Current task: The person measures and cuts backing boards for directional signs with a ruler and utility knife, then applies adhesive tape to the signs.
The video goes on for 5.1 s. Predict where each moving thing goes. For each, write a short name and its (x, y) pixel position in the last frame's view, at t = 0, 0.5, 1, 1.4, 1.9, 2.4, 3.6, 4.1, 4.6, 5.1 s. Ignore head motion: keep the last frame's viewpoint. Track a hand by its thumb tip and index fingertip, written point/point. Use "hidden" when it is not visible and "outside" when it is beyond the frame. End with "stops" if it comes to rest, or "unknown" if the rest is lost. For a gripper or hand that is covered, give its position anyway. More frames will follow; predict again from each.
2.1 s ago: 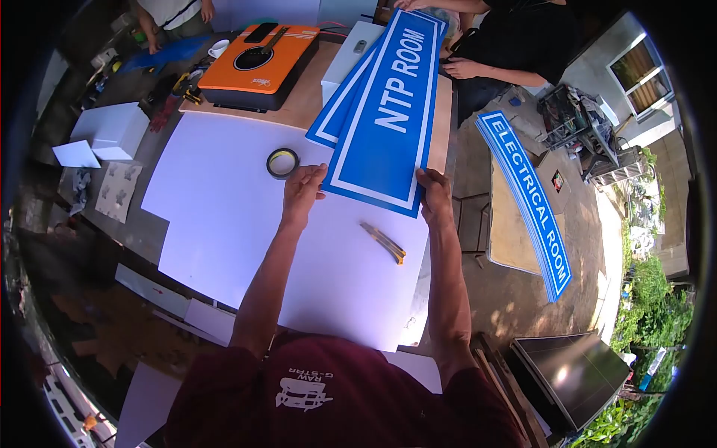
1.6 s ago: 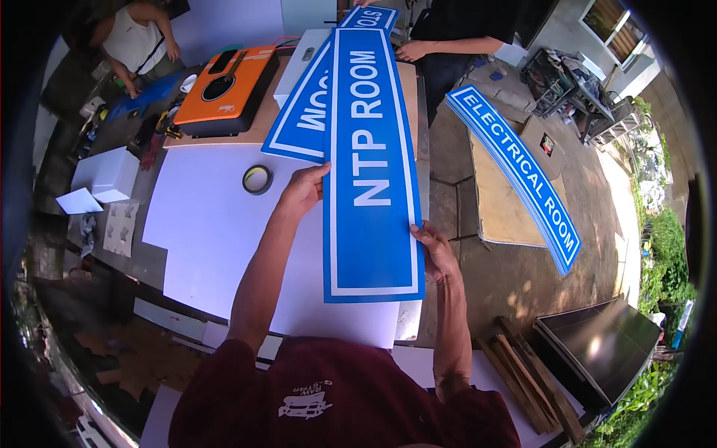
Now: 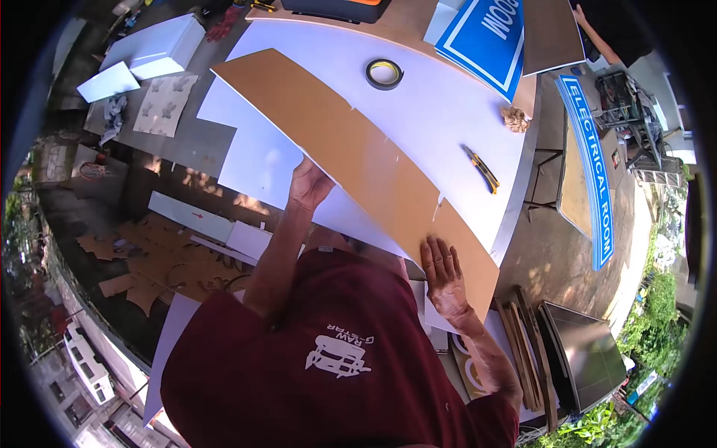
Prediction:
blue NTP ROOM sign with brown paper backing: (361, 160) (376, 166) (356, 148) stops
left hand: (295, 144)/(334, 140) (328, 146)/(346, 154) (280, 150)/(271, 140) (277, 143)/(260, 122) stops
right hand: (430, 272)/(429, 243) (427, 250)/(424, 226) (379, 200)/(382, 196) (245, 102)/(256, 102) (237, 109)/(250, 102) stops

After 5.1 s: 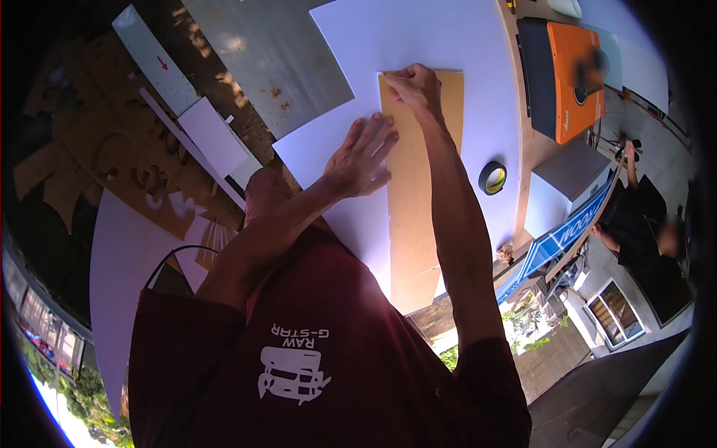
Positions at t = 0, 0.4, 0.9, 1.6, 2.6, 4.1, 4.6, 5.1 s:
right hand: (382, 74)/(398, 80) (392, 76)/(399, 79) (384, 74)/(393, 77) (373, 88)/(375, 79) (382, 71)/(393, 83) (488, 285)/(499, 287) (478, 326)/(487, 327) (472, 327)/(482, 326)

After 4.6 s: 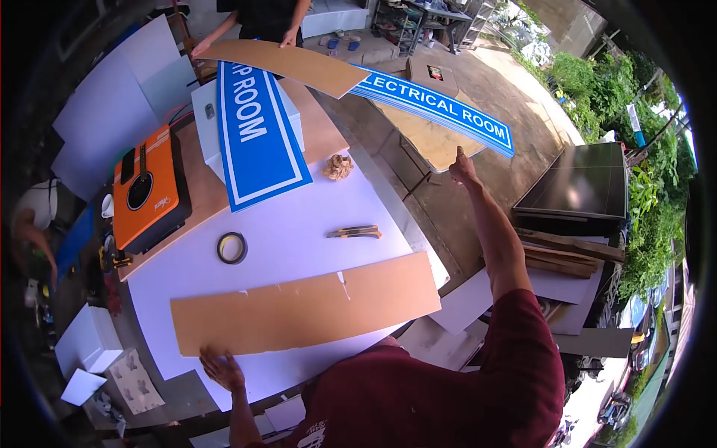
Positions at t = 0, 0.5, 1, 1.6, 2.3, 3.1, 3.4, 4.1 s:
left hand: (228, 352)/(205, 348) (227, 353)/(204, 350) (226, 353)/(205, 348) (227, 353)/(206, 348) (225, 356)/(202, 353) (189, 357)/(176, 354) (195, 358)/(172, 366) (199, 350)/(176, 355)
right hand: (455, 166)/(460, 146) (468, 167)/(468, 147) (443, 168)/(450, 143) (449, 175)/(452, 152) (319, 302)/(317, 300) (247, 343)/(244, 343) (217, 344)/(218, 344) (308, 246)/(314, 232)

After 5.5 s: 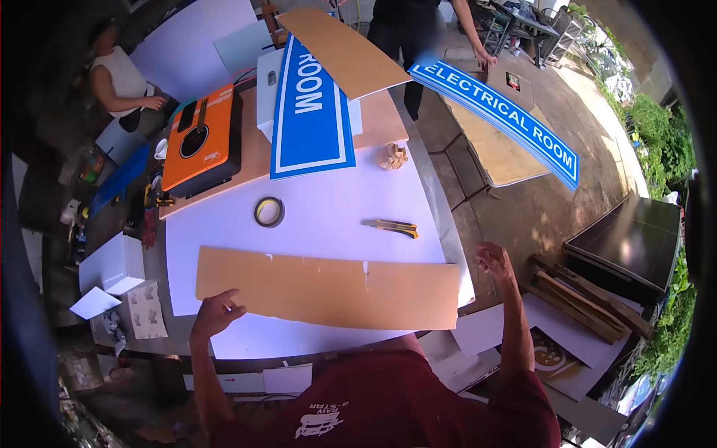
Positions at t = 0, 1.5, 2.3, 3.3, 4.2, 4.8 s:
left hand: (244, 311)/(238, 292) (391, 294)/(371, 280) (454, 180)/(442, 174) (413, 66)/(409, 75) (419, 56)/(416, 61) (439, 52)/(436, 60)
right hand: (479, 249)/(477, 247) (577, 175)/(572, 181) (580, 170)/(571, 176) (574, 150)/(565, 161) (575, 164)/(567, 174) (568, 190)/(557, 200)

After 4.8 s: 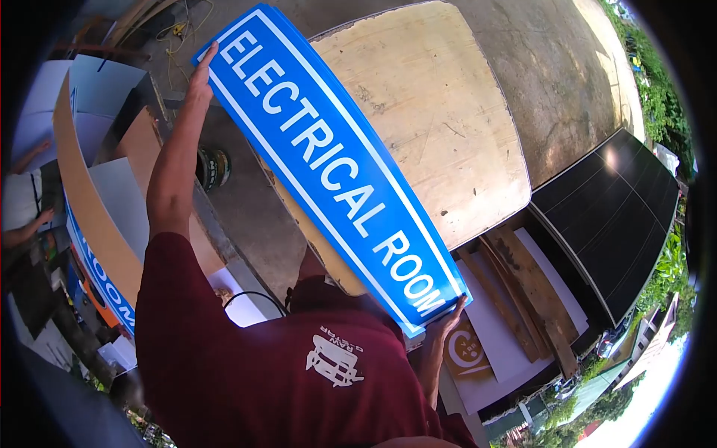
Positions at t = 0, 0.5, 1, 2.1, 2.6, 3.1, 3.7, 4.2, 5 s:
stack of blue ELECTRICAL ROOM signs: (336, 168) (343, 166) (341, 166) (355, 185) (363, 188) stops
left hand: (219, 42)/(230, 46) (242, 24)/(250, 29) (240, 33)/(245, 39) (330, 223)/(286, 208) (345, 350)/(327, 334) (363, 335)/(352, 328) (366, 302)/(357, 289) (368, 312)/(362, 298) (387, 320)/(374, 301)
right hand: (467, 298)/(453, 290) (457, 305)/(444, 296) (453, 307)/(440, 296) (463, 213)/(476, 189) (441, 203)/(456, 171) (440, 193)/(452, 160) (439, 198)/(455, 168) (440, 203)/(456, 173) (451, 162)/(459, 120)

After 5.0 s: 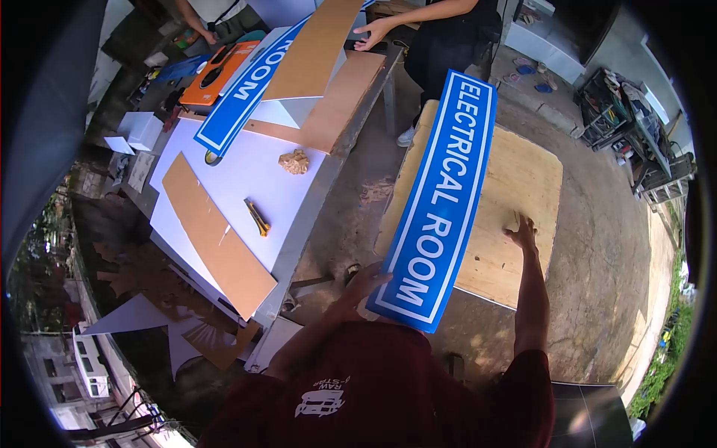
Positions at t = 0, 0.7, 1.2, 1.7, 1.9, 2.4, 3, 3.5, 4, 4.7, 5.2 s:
left hand: (391, 276)/(389, 264) (390, 276)/(385, 265) (343, 227)/(339, 207) (321, 165)/(300, 136) (294, 183)/(273, 163) (298, 349)/(294, 346) (368, 394)/(370, 392) outside (385, 430)/(385, 429) (340, 405)/(342, 403) (339, 394)/(340, 394)
right hand: (504, 231)/(524, 212) (509, 238)/(527, 224) (508, 239)/(526, 225) (509, 237)/(528, 226) (508, 234)/(527, 226) (513, 232)/(528, 218) (490, 251)/(505, 241) (490, 262)/(506, 243) (507, 255)/(512, 239) (412, 282)/(410, 273) (405, 315)/(402, 307)

